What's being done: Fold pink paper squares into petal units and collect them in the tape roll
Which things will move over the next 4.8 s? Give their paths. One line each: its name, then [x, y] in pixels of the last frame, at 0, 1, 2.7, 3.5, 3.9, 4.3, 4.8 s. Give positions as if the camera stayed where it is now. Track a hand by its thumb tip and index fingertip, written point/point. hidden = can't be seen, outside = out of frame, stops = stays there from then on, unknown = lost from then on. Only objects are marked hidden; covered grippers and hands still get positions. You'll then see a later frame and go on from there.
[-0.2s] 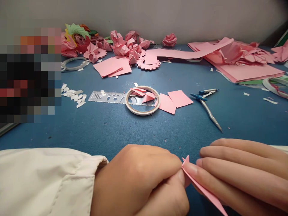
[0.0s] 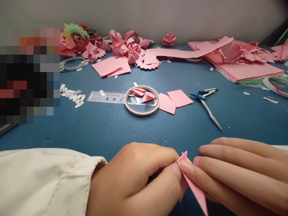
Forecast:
folded pink paper petal: [188, 177] [179, 150] [188, 181] hidden hidden hidden [133, 98]
left hand: [172, 156]/[177, 184] [174, 145]/[161, 185] [150, 158]/[150, 196] [130, 102]/[155, 102] [128, 108]/[155, 109] [130, 108]/[153, 110] [180, 163]/[178, 153]
right hand: [179, 163]/[177, 172] [174, 150]/[173, 167] [189, 166]/[212, 190] [178, 116]/[165, 104] [182, 114]/[170, 105] [183, 112]/[173, 107] [187, 98]/[180, 100]

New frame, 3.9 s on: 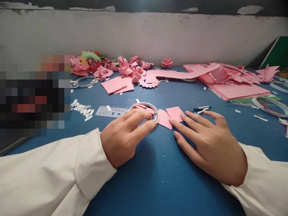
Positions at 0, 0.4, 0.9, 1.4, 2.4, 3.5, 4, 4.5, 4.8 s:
pink paper square: [175, 114] [176, 115] [176, 114] [157, 159] [154, 157] stops
left hand: [133, 123]/[156, 126] [135, 124]/[154, 126] [175, 173]/[175, 167] [154, 171]/[153, 185] [145, 166]/[155, 163] [143, 177]/[151, 173] [166, 187]/[160, 162] [139, 171]/[147, 167] [169, 188]/[156, 165]
right hand: [179, 130]/[169, 121] [180, 129]/[172, 123] [183, 116]/[177, 118] [188, 172]/[170, 183] [178, 168]/[163, 164] [180, 168]/[165, 162] [178, 165]/[165, 161] [179, 170]/[165, 163] [174, 167]/[164, 162]

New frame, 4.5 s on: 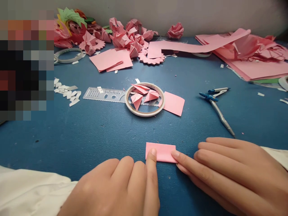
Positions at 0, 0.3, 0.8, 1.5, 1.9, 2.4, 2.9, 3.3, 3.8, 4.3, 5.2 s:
pink paper square: [161, 152] [161, 153] [162, 154] [161, 154] [164, 153] [171, 153] [173, 153] [172, 153] [171, 154] [171, 154] [167, 150]
left hand: [138, 169]/[149, 162] [176, 188]/[161, 161] [142, 167]/[144, 181] [146, 170]/[147, 180] [154, 145]/[160, 184] [172, 152]/[167, 162] [153, 147]/[174, 169] [149, 148]/[159, 172] [178, 154]/[163, 155] [171, 150]/[164, 163] [170, 167]/[183, 171]
right hand: [190, 166]/[172, 158] [185, 165]/[171, 157] [184, 186]/[160, 162] [186, 179]/[178, 175] [179, 175]/[177, 175] [178, 208]/[179, 170] [174, 177]/[177, 174] [178, 171]/[179, 173] [183, 171]/[181, 174] [187, 171]/[180, 171] [206, 145]/[196, 154]

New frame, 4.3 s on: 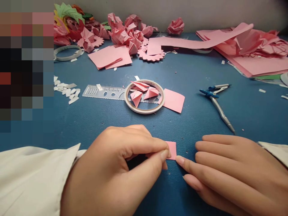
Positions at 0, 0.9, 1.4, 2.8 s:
pink paper square: [171, 150] [166, 146] [169, 149] [168, 149]
left hand: [170, 146]/[164, 160] [169, 162]/[182, 166] [176, 163]/[182, 146] [165, 169]/[181, 158]
right hand: [186, 167]/[179, 167] [205, 141]/[196, 150] [196, 159]/[183, 147] [198, 161]/[184, 150]

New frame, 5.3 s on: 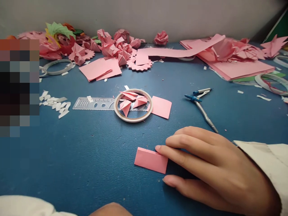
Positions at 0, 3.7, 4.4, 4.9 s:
right hand: [165, 171]/[154, 153] [161, 173]/[158, 150] [165, 164]/[155, 152] [164, 176]/[158, 154]

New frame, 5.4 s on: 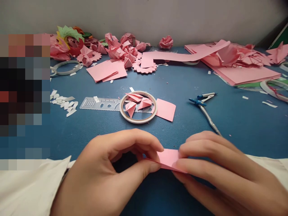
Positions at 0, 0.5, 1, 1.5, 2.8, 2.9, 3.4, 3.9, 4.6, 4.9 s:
pink paper square: [169, 160] [177, 165] [166, 165] [162, 157] [163, 168] stops
left hand: [151, 153]/[165, 159] [176, 153]/[164, 149] [150, 150]/[163, 165] [146, 156]/[151, 177] [140, 151]/[155, 171] [139, 149]/[153, 167] [153, 148]/[141, 154] [138, 153]/[142, 166] [154, 147]/[143, 153] [163, 145]/[151, 150]

